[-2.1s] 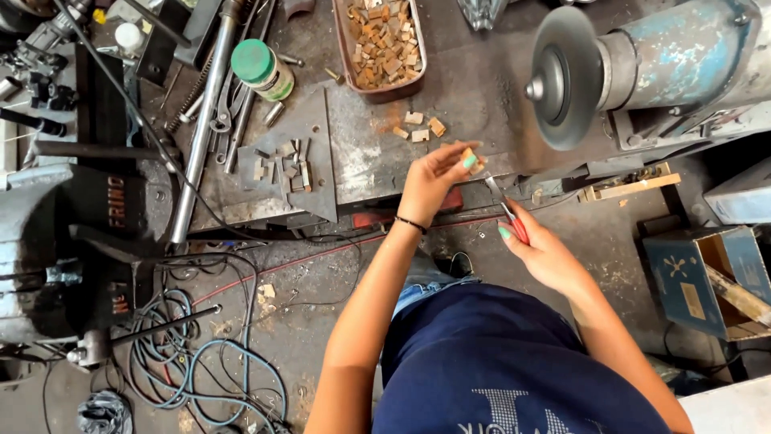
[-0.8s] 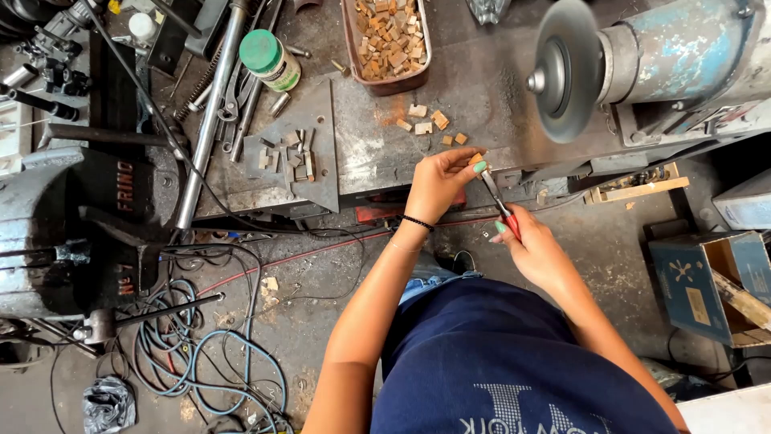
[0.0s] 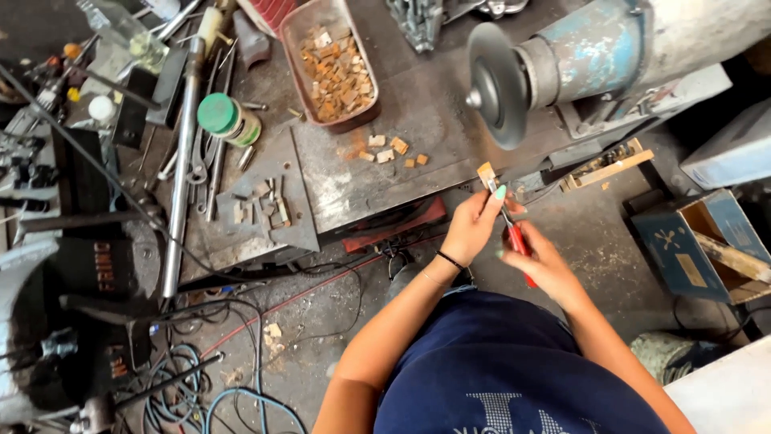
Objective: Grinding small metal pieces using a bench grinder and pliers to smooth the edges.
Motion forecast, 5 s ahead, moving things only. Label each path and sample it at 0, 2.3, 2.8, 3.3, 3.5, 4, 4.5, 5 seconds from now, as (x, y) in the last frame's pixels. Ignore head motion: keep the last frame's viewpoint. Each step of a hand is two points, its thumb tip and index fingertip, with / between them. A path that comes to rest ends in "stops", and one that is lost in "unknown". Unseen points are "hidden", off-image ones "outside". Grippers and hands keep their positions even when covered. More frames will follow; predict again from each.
red-handled pliers: (512, 231) hidden hidden hidden (512, 209) (502, 213) (491, 219) (497, 247)
small rusty metal piece: (485, 172) hidden hidden hidden hidden (512, 170) (458, 170) (457, 175)

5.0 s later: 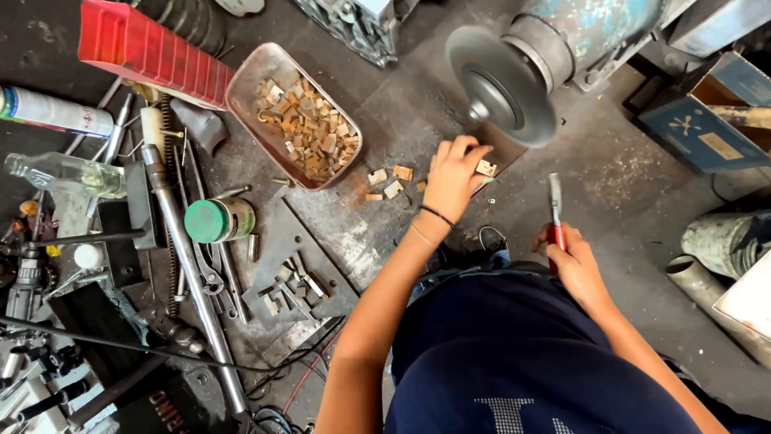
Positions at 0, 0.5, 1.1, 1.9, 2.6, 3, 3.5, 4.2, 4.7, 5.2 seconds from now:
red-handled pliers: (557, 225) (545, 224) (543, 226) (590, 225) (583, 215) (555, 205) (551, 209) (559, 216) (587, 234) (673, 257)
small rusty metal piece: (485, 169) hidden hidden (551, 186) (572, 156) (552, 151) (550, 152) hidden hidden hidden
left hand: (485, 179)/(490, 151) (491, 184)/(488, 163) (513, 211)/(517, 195) (583, 237)/(556, 194) (610, 199)/(625, 216) (584, 193)/(588, 217) (585, 194)/(587, 218) (515, 192)/(517, 196) (406, 257)/(415, 245) (423, 421)/(427, 404)
right hand: (541, 245)/(539, 236) (542, 236)/(530, 231) (549, 240)/(536, 232) (588, 240)/(586, 232) (560, 250)/(587, 235) (525, 243)/(557, 230) (520, 243)/(550, 233) (542, 239)/(560, 238) (584, 254)/(582, 255) (660, 265)/(682, 272)

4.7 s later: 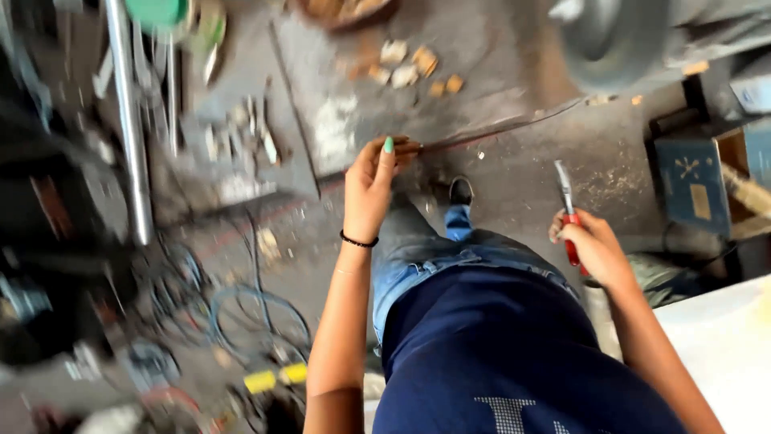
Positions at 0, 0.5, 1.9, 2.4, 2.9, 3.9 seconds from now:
red-handled pliers: (570, 215) (620, 268) hidden hidden hidden (395, 183)
small rusty metal piece: hidden hidden (393, 235) (394, 253) (458, 387) (286, 346)
left hand: (388, 149)/(403, 142) (329, 315)/(339, 302) (400, 237)/(386, 233) (397, 250)/(390, 249) (457, 394)/(454, 375) (309, 361)/(282, 334)
right hand: (556, 231)/(553, 232) (602, 272)/(615, 286) unknown

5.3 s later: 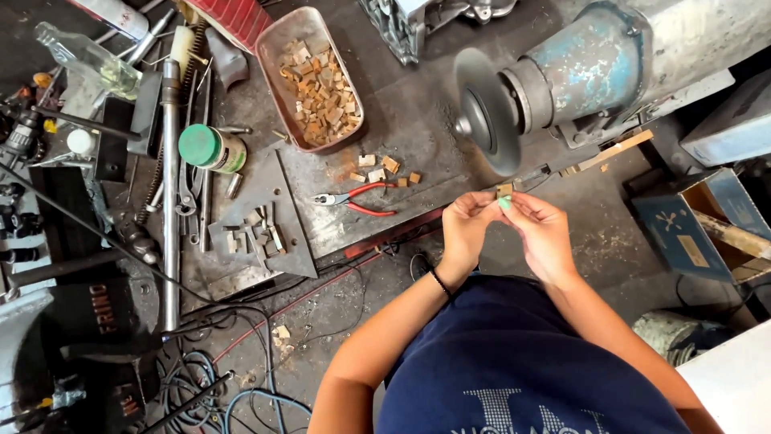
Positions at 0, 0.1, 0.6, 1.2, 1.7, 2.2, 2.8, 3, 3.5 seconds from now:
right hand: (503, 203)/(506, 191) (508, 200)/(509, 190) (518, 190)/(513, 186) (515, 188)/(512, 183) (515, 198)/(512, 194) (512, 193)/(508, 188) (511, 186)/(509, 181) stops

